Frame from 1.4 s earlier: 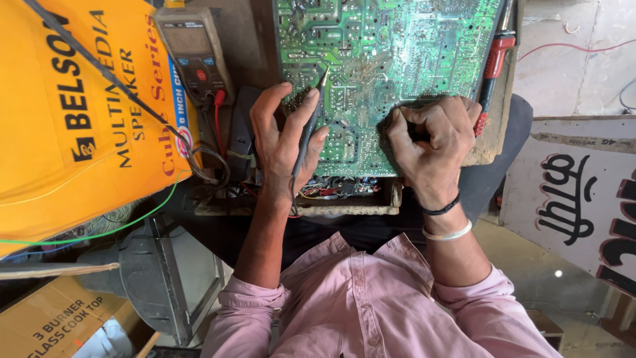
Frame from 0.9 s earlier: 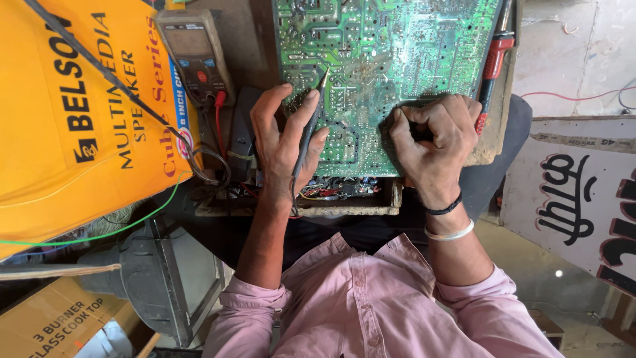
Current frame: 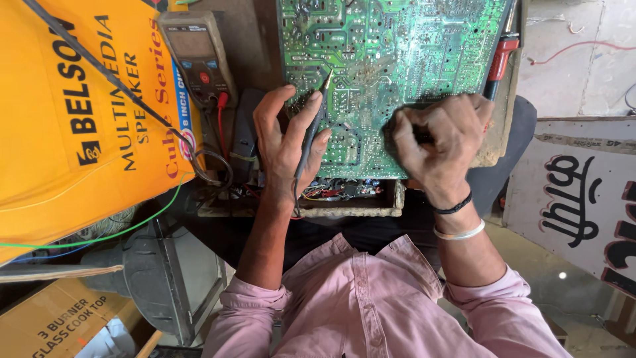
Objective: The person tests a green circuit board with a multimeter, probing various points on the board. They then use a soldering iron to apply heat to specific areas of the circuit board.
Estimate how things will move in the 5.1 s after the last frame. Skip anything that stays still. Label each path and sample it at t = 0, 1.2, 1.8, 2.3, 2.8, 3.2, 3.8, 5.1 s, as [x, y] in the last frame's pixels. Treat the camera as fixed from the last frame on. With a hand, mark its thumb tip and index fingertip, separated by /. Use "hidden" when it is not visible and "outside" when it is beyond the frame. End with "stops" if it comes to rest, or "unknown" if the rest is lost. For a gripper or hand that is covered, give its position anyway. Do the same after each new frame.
black multimeter probe: [313, 125] [315, 124] [314, 122] [315, 122] [311, 125] [313, 125] [312, 124] [267, 127]
left hand: [333, 129]/[318, 97] [333, 129]/[318, 96] [333, 130]/[318, 95] [333, 128]/[319, 96] [330, 130]/[316, 98] [331, 129]/[316, 97] [331, 129]/[316, 97] [273, 101]/[243, 90]
right hand: [399, 116]/[413, 130] [398, 119]/[415, 133] [399, 117]/[417, 132] [401, 180]/[405, 180] [372, 357]/[366, 351] [360, 268]/[356, 262] [408, 122]/[418, 121] [409, 120]/[424, 131]

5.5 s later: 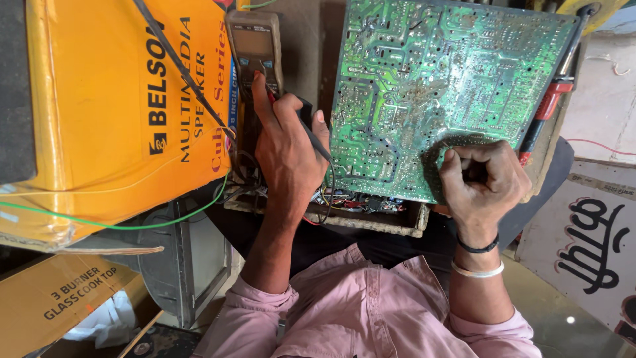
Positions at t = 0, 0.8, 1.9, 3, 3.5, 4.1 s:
black multimeter probe: [314, 139] [315, 134] [342, 145] [326, 148] stops
left hand: [321, 110]/[295, 102] [325, 100]/[292, 102] [350, 112]/[327, 85] [335, 120]/[328, 103] stops
right hand: [450, 148]/[461, 160] [452, 150]/[461, 163] [446, 153]/[462, 165] [444, 148]/[461, 163] [444, 172]/[455, 175] [447, 168]/[454, 168]

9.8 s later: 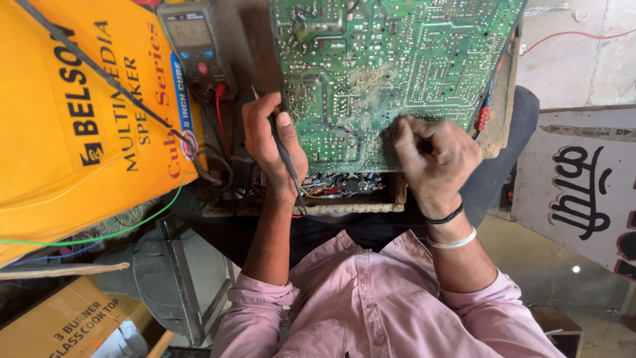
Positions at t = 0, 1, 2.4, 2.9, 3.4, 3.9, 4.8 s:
right hand: [403, 121]/[418, 137] [405, 121]/[420, 134] [402, 118]/[415, 120] [406, 121]/[416, 120] [400, 121]/[413, 128] stops

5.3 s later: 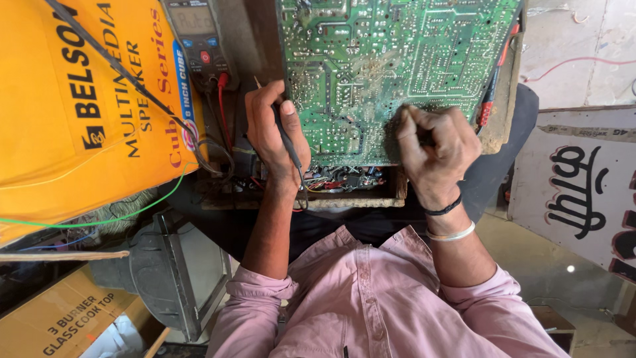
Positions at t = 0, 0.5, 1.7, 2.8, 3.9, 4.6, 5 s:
right hand: [407, 111]/[419, 119] [405, 112]/[418, 121] [405, 110]/[421, 124] [415, 108]/[429, 124] [403, 121]/[421, 138] [408, 118]/[425, 134] [371, 189]/[377, 187]

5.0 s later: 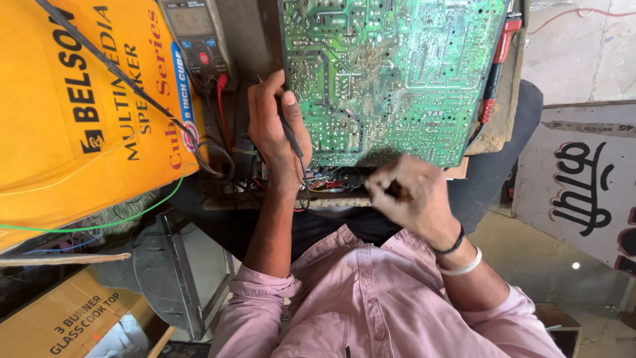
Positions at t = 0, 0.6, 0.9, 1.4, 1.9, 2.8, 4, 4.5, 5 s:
green circuit board: [391, 63] [387, 69] [383, 82] [383, 85] [399, 67] stops
black multimeter probe: [285, 123] [287, 127] [286, 132] [288, 133] [287, 133] [297, 223] [281, 260] [297, 193] [276, 136]
red multimeter probe: hidden hidden hidden hidden [317, 224] [315, 229] [444, 137] [612, 122] [521, 67]
left hand: [287, 93]/[283, 75] [286, 94]/[283, 75] [284, 100]/[282, 76] [287, 99]/[285, 77] [287, 99]/[275, 69] [338, 220]/[352, 213] [341, 238]/[360, 222] [317, 218]/[301, 131] [303, 123]/[284, 91]
right hand: [371, 186]/[377, 184] [350, 204]/[354, 192] [345, 217]/[342, 204] [329, 243]/[329, 227] [339, 223]/[337, 221] [361, 221]/[362, 177] [448, 157]/[458, 136] [598, 138]/[618, 130] [545, 88]/[525, 51]

